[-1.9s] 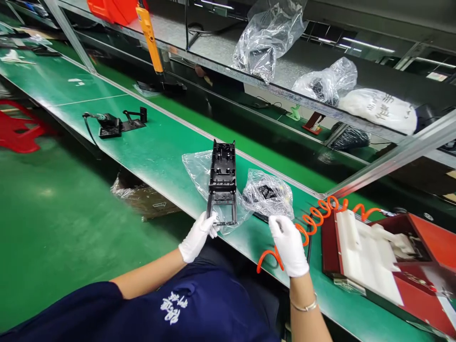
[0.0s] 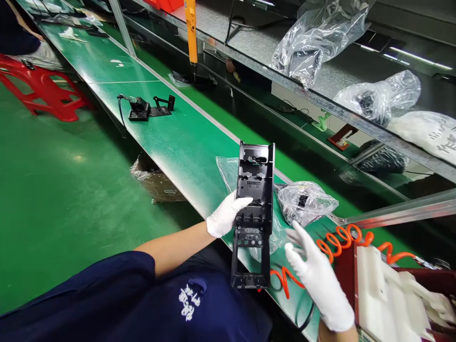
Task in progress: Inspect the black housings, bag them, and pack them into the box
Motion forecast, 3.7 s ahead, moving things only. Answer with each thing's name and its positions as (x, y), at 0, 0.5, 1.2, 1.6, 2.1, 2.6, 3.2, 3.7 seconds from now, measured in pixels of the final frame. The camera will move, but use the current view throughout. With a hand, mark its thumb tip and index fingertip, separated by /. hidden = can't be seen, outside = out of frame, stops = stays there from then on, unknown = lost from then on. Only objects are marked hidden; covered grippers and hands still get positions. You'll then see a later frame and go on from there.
long black plastic housing: (254, 214) (289, 238) (301, 274) (303, 278) (301, 277) (300, 276) (298, 274) (294, 267)
left hand: (254, 196)/(256, 189) (235, 193)/(250, 190) (244, 220)/(247, 198) (245, 224)/(248, 200) (244, 224)/(246, 201) (245, 223)/(247, 201) (247, 221)/(249, 199) (246, 218)/(245, 196)
right hand: (291, 247)/(295, 227) (359, 277)/(346, 270) (381, 328)/(361, 305) (382, 333)/(361, 315) (375, 332)/(356, 308) (372, 329)/(353, 306) (370, 334)/(352, 307) outside/(360, 311)

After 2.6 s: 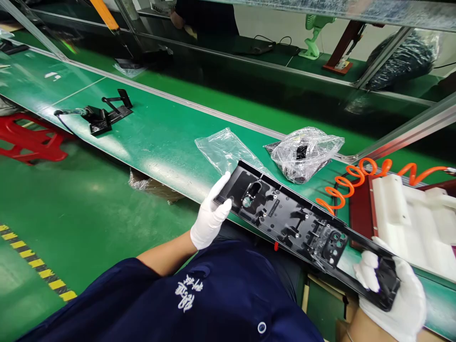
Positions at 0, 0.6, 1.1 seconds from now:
long black plastic housing: (305, 231) (303, 229) (296, 226)
right hand: (394, 257)/(371, 240) (392, 261)/(371, 241) (404, 270)/(378, 244)

